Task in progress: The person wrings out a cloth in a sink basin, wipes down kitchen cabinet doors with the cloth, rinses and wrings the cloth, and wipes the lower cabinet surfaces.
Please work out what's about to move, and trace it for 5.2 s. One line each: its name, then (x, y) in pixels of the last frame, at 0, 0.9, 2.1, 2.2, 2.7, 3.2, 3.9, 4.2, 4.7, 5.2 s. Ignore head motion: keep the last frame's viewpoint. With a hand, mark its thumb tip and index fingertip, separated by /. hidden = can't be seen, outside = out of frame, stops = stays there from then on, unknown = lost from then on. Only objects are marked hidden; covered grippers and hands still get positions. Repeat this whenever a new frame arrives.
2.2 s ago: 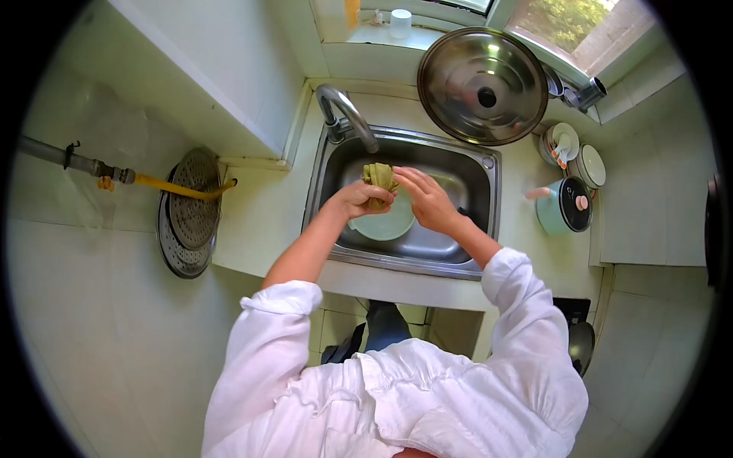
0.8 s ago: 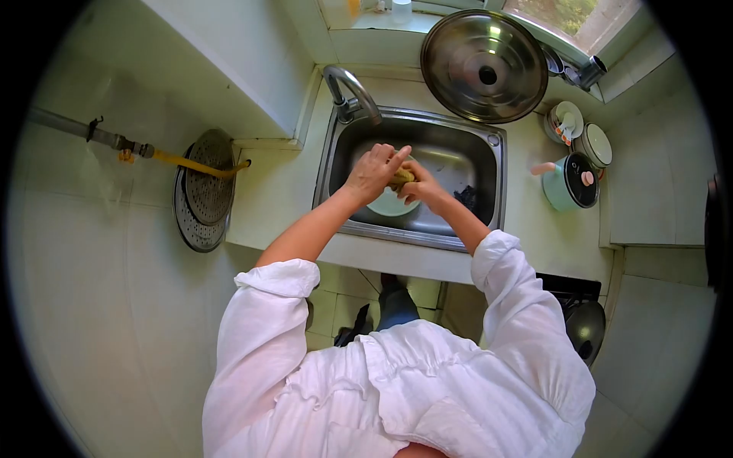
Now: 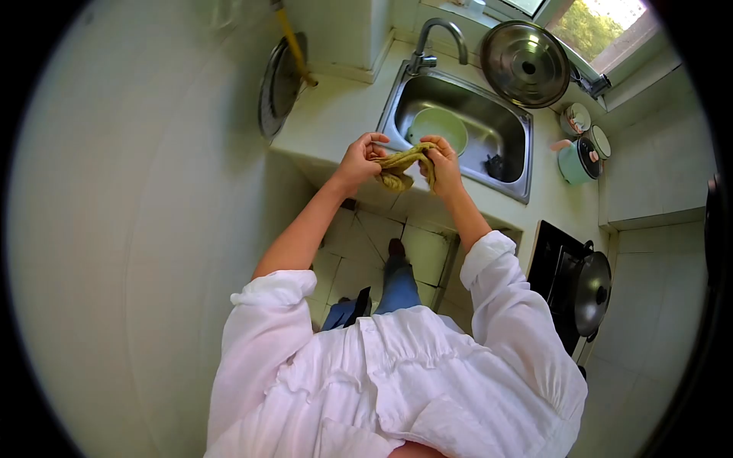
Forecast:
yellow-green cloth: (397, 167) (361, 237) (395, 208) (386, 183) (367, 176) (387, 183) (380, 186) (368, 183) (353, 179) (293, 170)
left hand: (379, 170)/(386, 139) (347, 228)/(328, 204) (371, 226)/(370, 217) (368, 222)/(367, 212) (391, 202)/(380, 187) (401, 210)/(394, 198) (393, 211)/(386, 205) (386, 214)/(379, 212) (369, 204)/(355, 193) (329, 181)/(304, 177)
right hand: (426, 151)/(421, 141) (403, 226)/(369, 222) (383, 213)/(385, 202) (381, 195)/(381, 185) (366, 186)/(362, 179) (387, 194)/(385, 186) (386, 193)/(381, 188) (383, 191)/(374, 185) (364, 184)/(354, 175) (309, 168)/(297, 160)

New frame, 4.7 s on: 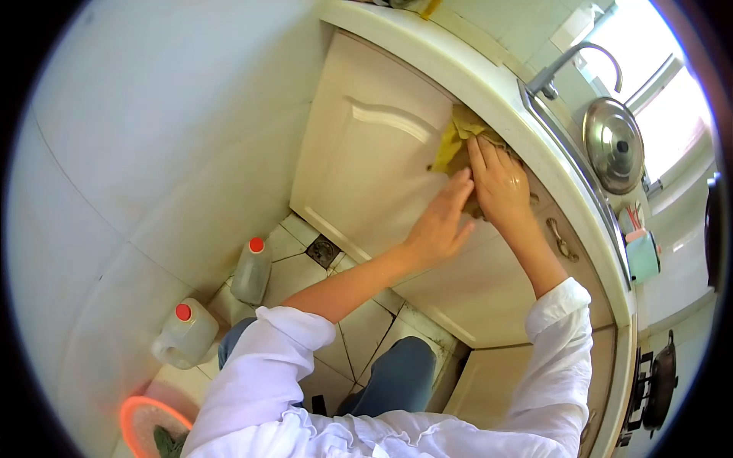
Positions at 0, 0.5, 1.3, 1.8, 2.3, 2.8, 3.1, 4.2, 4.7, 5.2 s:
yellow-green cloth: (460, 141) (332, 65) (326, 59) (346, 69) (332, 64) (312, 52) (326, 52) (312, 43) (309, 71) (293, 160)
left hand: (465, 216)/(457, 169) (393, 129)/(356, 78) (364, 123)/(331, 69) (377, 136)/(350, 77) (359, 116)/(327, 59) (346, 108)/(321, 54) (352, 110)/(334, 56) (328, 92)/(306, 47) (341, 106)/(309, 70) (316, 189)/(290, 167)
right hand: (476, 164)/(473, 130) (362, 85)/(356, 50) (339, 80)/(334, 51) (356, 90)/(355, 62) (339, 80)/(336, 52) (326, 67)/(322, 45) (346, 75)/(343, 54) (324, 63)/(322, 46) (326, 86)/(320, 71) (306, 178)/(296, 163)

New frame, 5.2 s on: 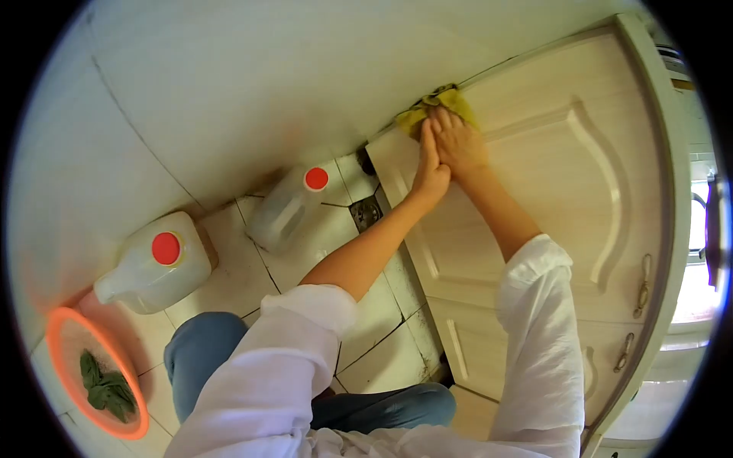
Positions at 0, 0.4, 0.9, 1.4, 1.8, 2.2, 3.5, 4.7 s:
yellow-green cloth: (435, 108) (379, 171) (386, 157) (434, 285) (412, 162) (527, 161) (535, 241) (595, 305)
left hand: (446, 160)/(432, 113) (390, 216)/(375, 188) (399, 210)/(387, 175) (448, 321)/(438, 292) (432, 188)/(412, 171) (535, 232)/(529, 171) (523, 299)/(536, 252) (566, 350)/(594, 309)
right hand: (433, 137)/(431, 112) (395, 212)/(378, 186) (398, 197)/(386, 169) (442, 315)/(434, 292) (419, 200)/(413, 171) (515, 193)/(535, 163) (518, 261)/(545, 248) (579, 318)/(596, 312)

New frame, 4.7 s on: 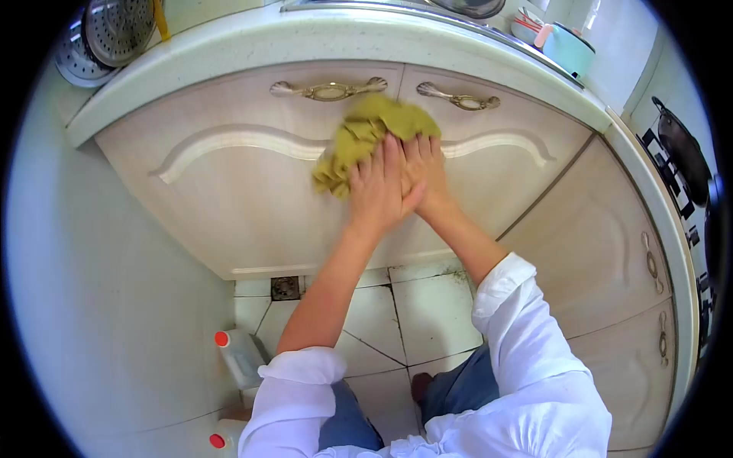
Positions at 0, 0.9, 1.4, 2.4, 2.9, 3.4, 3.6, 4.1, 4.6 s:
yellow-green cloth: (372, 135) (385, 156) (565, 231) (611, 189) (612, 164) (597, 147) (598, 148) (609, 160) (633, 196)
beige cabinet door with brass handle: (487, 172) (504, 184) (571, 231) (642, 308) (604, 281) (580, 271) (585, 269) (596, 282) (628, 288)
left hand: (423, 186)/(379, 136) (407, 168)/(386, 138) (562, 273)/(580, 247) (624, 175)/(619, 150) (606, 162)/(600, 149) (591, 146)/(592, 138) (594, 150)/(588, 134) (605, 167)/(599, 152) (630, 214)/(618, 185)
right hand: (382, 163)/(383, 133) (473, 136)/(463, 94) (586, 280)/(599, 253) (662, 245)/(675, 224) (608, 192)/(624, 157) (596, 166)/(606, 137) (594, 178)/(609, 144) (603, 198)/(615, 157) (636, 216)/(632, 186)

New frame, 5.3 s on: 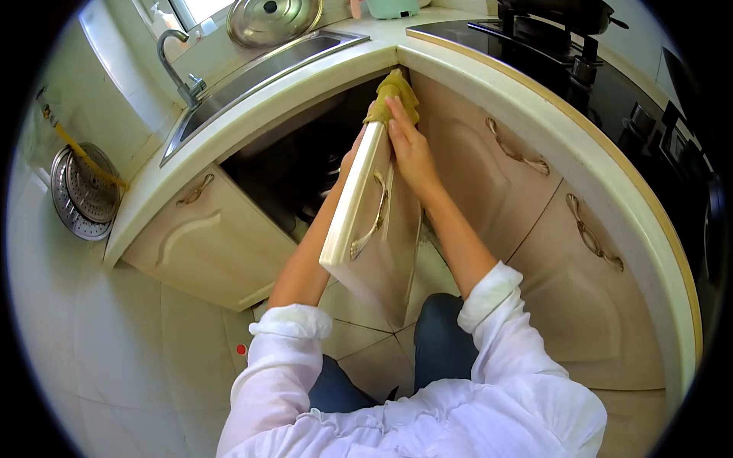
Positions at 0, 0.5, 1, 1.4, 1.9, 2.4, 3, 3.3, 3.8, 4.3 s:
yellow-green cloth: (392, 98) (319, 177) (315, 229) (295, 244) (314, 267) (355, 300) (313, 271) (310, 221) (304, 210) (264, 242)
beige cabinet door with brass handle: (383, 218) (359, 200) (365, 198) (347, 232) (342, 208) (358, 188) (339, 187) (320, 187) (324, 196) (329, 199)
left hand: (366, 128)/(378, 106) (272, 228)/(292, 192) (302, 301)/(301, 270) (269, 262)/(266, 230) (314, 281)/(320, 272) (362, 303)/(359, 296) (296, 272)/(292, 260) (247, 220)/(249, 203) (210, 182)/(237, 178) (218, 189)/(238, 191)
right hand: (392, 123)/(388, 100) (307, 237)/(297, 204) (309, 293)/(294, 278) (307, 296)/(294, 280) (332, 291)/(323, 283) (349, 306)/(353, 296) (322, 267)/(321, 262) (324, 197)/(324, 189) (268, 212)/(275, 181) (270, 198)/(284, 172)

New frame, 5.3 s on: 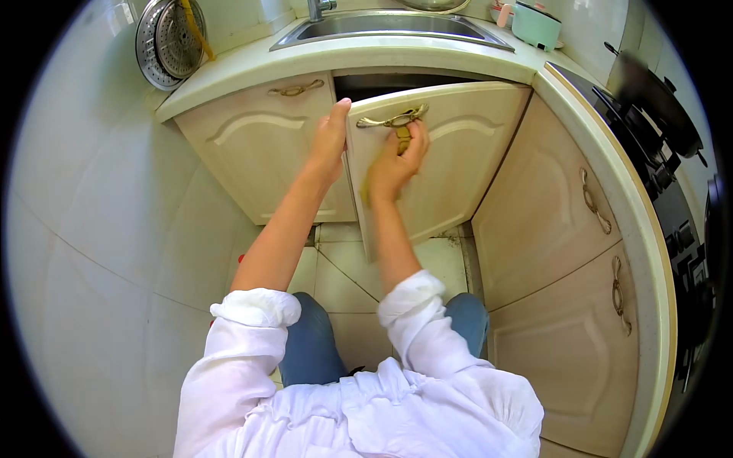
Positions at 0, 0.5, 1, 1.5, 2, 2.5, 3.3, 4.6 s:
yellow-green cloth: (401, 140) (446, 166) (438, 112) (395, 133) (388, 127) (432, 120) (385, 122) (378, 118)
beige cabinet door with brass handle: (435, 160) (416, 172) (400, 171) (390, 181) (393, 176) (394, 175) (392, 176) (413, 169)
right hand: (401, 137)/(412, 121) (440, 140)/(437, 126) (418, 102)/(406, 89) (372, 110)/(366, 96) (376, 107)/(365, 99) (410, 98)/(403, 89) (368, 105)/(362, 90) (357, 111)/(352, 95)

